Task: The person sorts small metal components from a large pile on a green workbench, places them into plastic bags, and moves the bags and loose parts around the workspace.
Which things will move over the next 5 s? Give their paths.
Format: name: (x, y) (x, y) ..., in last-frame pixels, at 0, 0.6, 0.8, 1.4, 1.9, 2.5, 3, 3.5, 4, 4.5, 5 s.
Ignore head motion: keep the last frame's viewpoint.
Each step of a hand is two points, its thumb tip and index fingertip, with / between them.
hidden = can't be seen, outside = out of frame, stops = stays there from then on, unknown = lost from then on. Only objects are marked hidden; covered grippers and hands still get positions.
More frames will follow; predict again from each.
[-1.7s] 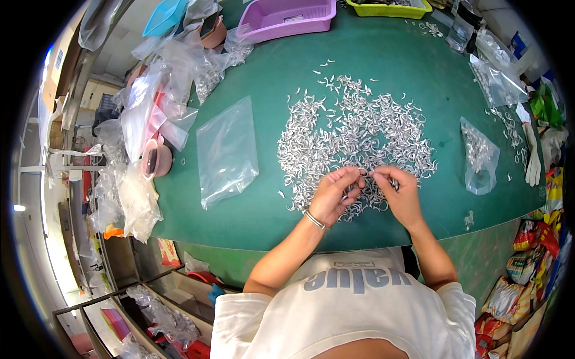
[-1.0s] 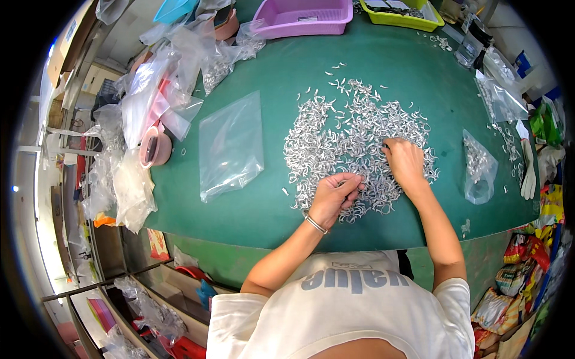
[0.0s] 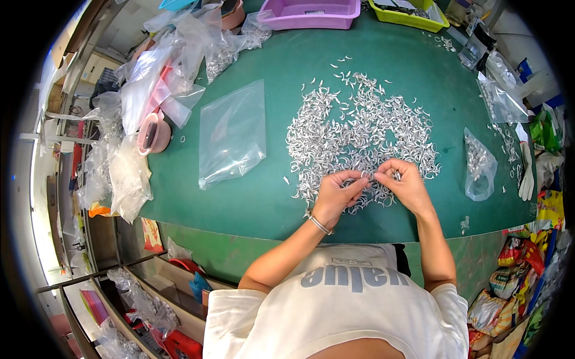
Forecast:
large clear plastic bag: (233, 134) (233, 134) (233, 134) (208, 110) stops
handful of small metal rings: hidden hidden hidden hidden hidden hidden hidden hidden (361, 181) (373, 184) (358, 187)
left hand: (365, 180)/(366, 180) (359, 192)/(362, 192) (302, 183)/(308, 181) (192, 127)/(181, 128) (243, 170)/(252, 167) (315, 160)/(313, 157) (312, 135)/(310, 132) (355, 171)/(356, 172) (351, 179)/(352, 179) (356, 175)/(356, 173) (358, 159)/(369, 166)
right hand: (376, 177)/(378, 177) (367, 188)/(368, 188) (371, 181)/(372, 183) (370, 177)/(369, 181) (378, 176)/(374, 183) (390, 175)/(388, 183) (392, 165)/(391, 173) (371, 172)/(371, 175) (359, 173)/(354, 171) (375, 165)/(363, 167) (369, 175)/(364, 165)

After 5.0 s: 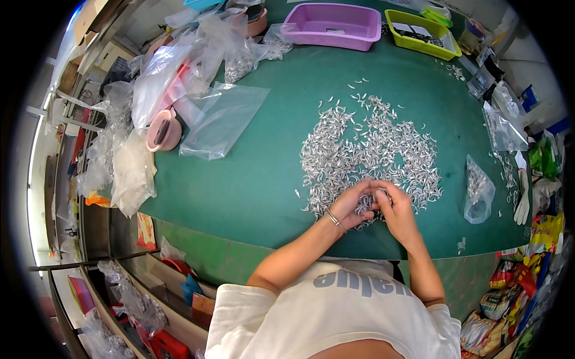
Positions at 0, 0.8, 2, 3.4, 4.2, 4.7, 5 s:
handful of small metal rings: (366, 205) (329, 195) (366, 233) (369, 249) stops
left hand: (367, 178)/(377, 186) (326, 174)/(333, 170) (375, 211)/(385, 219) (386, 232)/(394, 236) (385, 241)/(392, 242) (386, 238)/(393, 240) (384, 234)/(392, 236)
right hand: (377, 194)/(373, 185) (431, 181)/(426, 183) (391, 215)/(392, 214) (396, 213)/(398, 208) (394, 226)/(396, 219) stops

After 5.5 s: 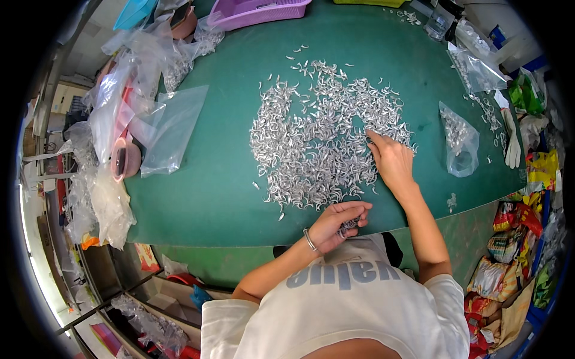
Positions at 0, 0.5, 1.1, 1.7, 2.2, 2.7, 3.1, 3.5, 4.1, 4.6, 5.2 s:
handful of small metal rings: (349, 225) (350, 198) (348, 201) (352, 188) (347, 197) (351, 200) (352, 200) (353, 200) (364, 188) (360, 190) (364, 195)
left hand: (360, 209)/(370, 207) (351, 181)/(361, 177) (355, 190)/(366, 180) (353, 168)/(365, 167) (354, 179)/(363, 176) (360, 183)/(368, 177) (361, 183)/(370, 176) (361, 182)/(370, 175) (370, 167)/(378, 166) (366, 170)/(376, 168) (371, 179)/(377, 172)
right hand: (372, 146)/(372, 135) (369, 182)/(368, 177) (391, 110)/(394, 109) (380, 166)/(377, 160) (389, 132)/(390, 130) (406, 113)/(408, 110) (406, 113)/(407, 105) (412, 114)/(412, 109) (404, 117)/(405, 112) (411, 127)/(408, 122) (410, 133)/(413, 127)

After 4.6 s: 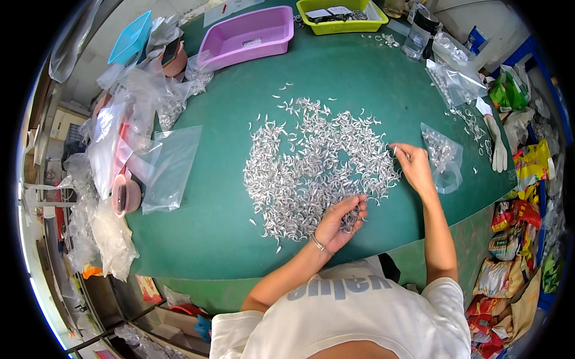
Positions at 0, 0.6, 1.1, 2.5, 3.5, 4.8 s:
handful of small metal rings: (349, 219) (354, 223) (356, 225) (338, 251) (323, 265) (278, 226)
left hand: (354, 200)/(363, 197) (359, 208)/(366, 200) (360, 211)/(368, 206) (353, 231)/(360, 235) (334, 253)/(345, 249) (280, 210)/(287, 198)
right hand: (395, 153)/(393, 149) (395, 158)/(398, 152) (374, 183)/(378, 179) (349, 202)/(346, 192) (303, 202)/(294, 192) (304, 184)/(305, 182)

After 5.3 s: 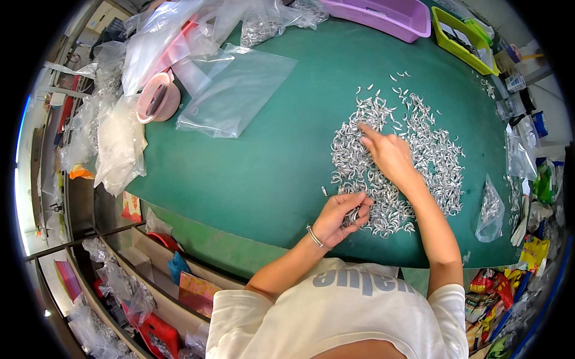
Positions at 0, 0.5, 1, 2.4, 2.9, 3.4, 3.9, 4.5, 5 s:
handful of small metal rings: (351, 216) (352, 214) (343, 212) (353, 206) (367, 197) (374, 200) (376, 199) (375, 202) (385, 205)
left hand: (360, 194)/(369, 204) (362, 195)/(372, 193) (350, 189)/(363, 191) (363, 184)/(373, 188) (376, 170)/(388, 175) (382, 182)/(390, 179) (385, 178)/(394, 181) (385, 183)/(393, 184) (389, 186)/(399, 185)
right hand: (366, 144)/(367, 132) (376, 156)/(375, 140) (376, 171)/(370, 154) (394, 135)/(391, 130) (395, 142)/(393, 139) (423, 129)/(427, 124) (438, 140)/(434, 151) (428, 145)/(431, 144) (425, 200)/(417, 198)

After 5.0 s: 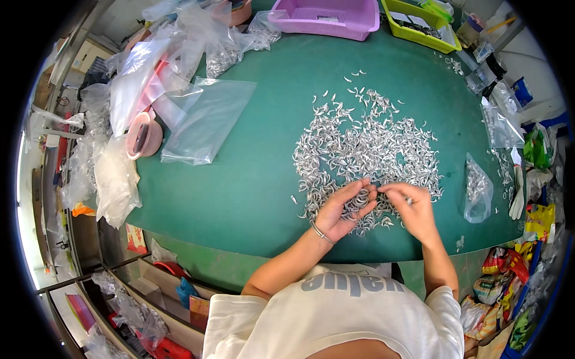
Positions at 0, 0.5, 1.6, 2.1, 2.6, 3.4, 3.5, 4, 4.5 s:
handful of small metal rings: (356, 203) (345, 209) (328, 200) (341, 196) (315, 201) (266, 267) (265, 260) (235, 256) (247, 227)
small clear plastic bag: hidden hidden hidden hidden (301, 140) (251, 255) (253, 249) (240, 226) (242, 234)
left hand: (355, 184)/(367, 182) (346, 185)/(352, 194) (333, 178)/(340, 185) (347, 177)/(358, 173) (327, 199)/(319, 175) (257, 254)/(268, 253) (264, 251)/(271, 252) (235, 248)/(232, 247) (226, 212)/(238, 206)
right hand: (392, 192)/(384, 191) (458, 159)/(454, 172) unknown

